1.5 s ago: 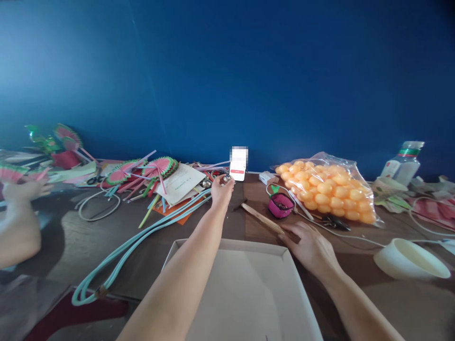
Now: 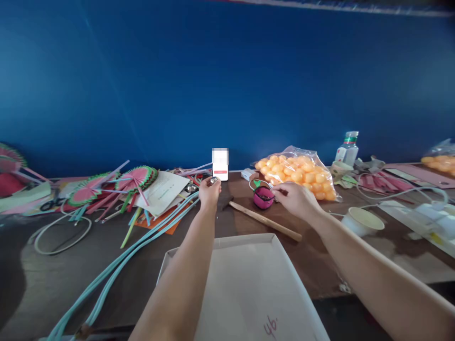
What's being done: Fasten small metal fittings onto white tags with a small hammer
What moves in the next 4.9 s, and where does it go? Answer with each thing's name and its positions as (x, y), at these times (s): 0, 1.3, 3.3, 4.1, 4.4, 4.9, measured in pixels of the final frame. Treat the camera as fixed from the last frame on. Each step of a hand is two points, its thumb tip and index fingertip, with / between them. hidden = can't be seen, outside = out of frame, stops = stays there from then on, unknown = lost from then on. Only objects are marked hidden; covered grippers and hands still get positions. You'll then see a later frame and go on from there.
right hand: (274, 192)/(271, 192) (264, 195)/(264, 196) unknown

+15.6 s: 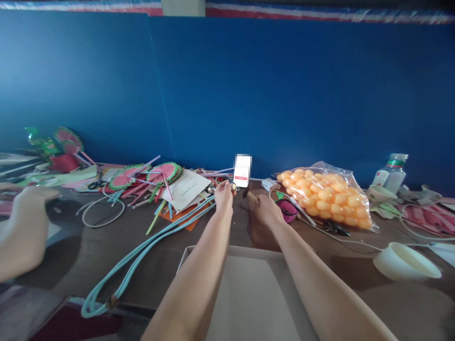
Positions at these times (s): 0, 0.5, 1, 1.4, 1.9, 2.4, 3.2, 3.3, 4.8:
left hand: (230, 181)/(229, 180) (234, 182)/(233, 181) (235, 182)/(235, 181) stops
right hand: (256, 201)/(256, 202) (254, 193)/(254, 189) stops

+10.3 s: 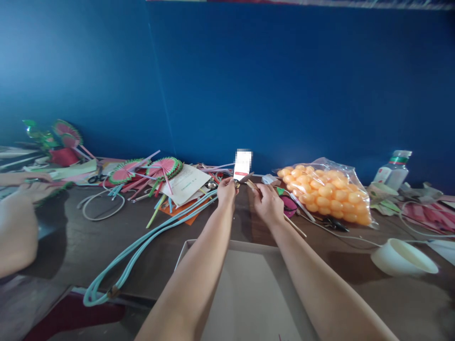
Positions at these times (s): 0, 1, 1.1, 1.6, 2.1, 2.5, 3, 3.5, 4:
small wooden-handled hammer: (269, 202) (277, 217) (277, 217) (277, 218) (286, 223) stops
small shiny metal fitting: (237, 185) (237, 184) (237, 184) (237, 183) (239, 183) (248, 184) (251, 186) stops
left hand: (235, 178)/(235, 177) (234, 178)/(233, 176) (234, 178)/(233, 177) (235, 178)/(234, 177) (237, 179)/(237, 178) (246, 178)/(247, 176) (253, 180)/(253, 178) stops
right hand: (255, 190)/(254, 186) (252, 201)/(252, 203) (253, 202)/(253, 203) (252, 201)/(253, 201) (253, 195)/(252, 189) (255, 186)/(253, 182) stops

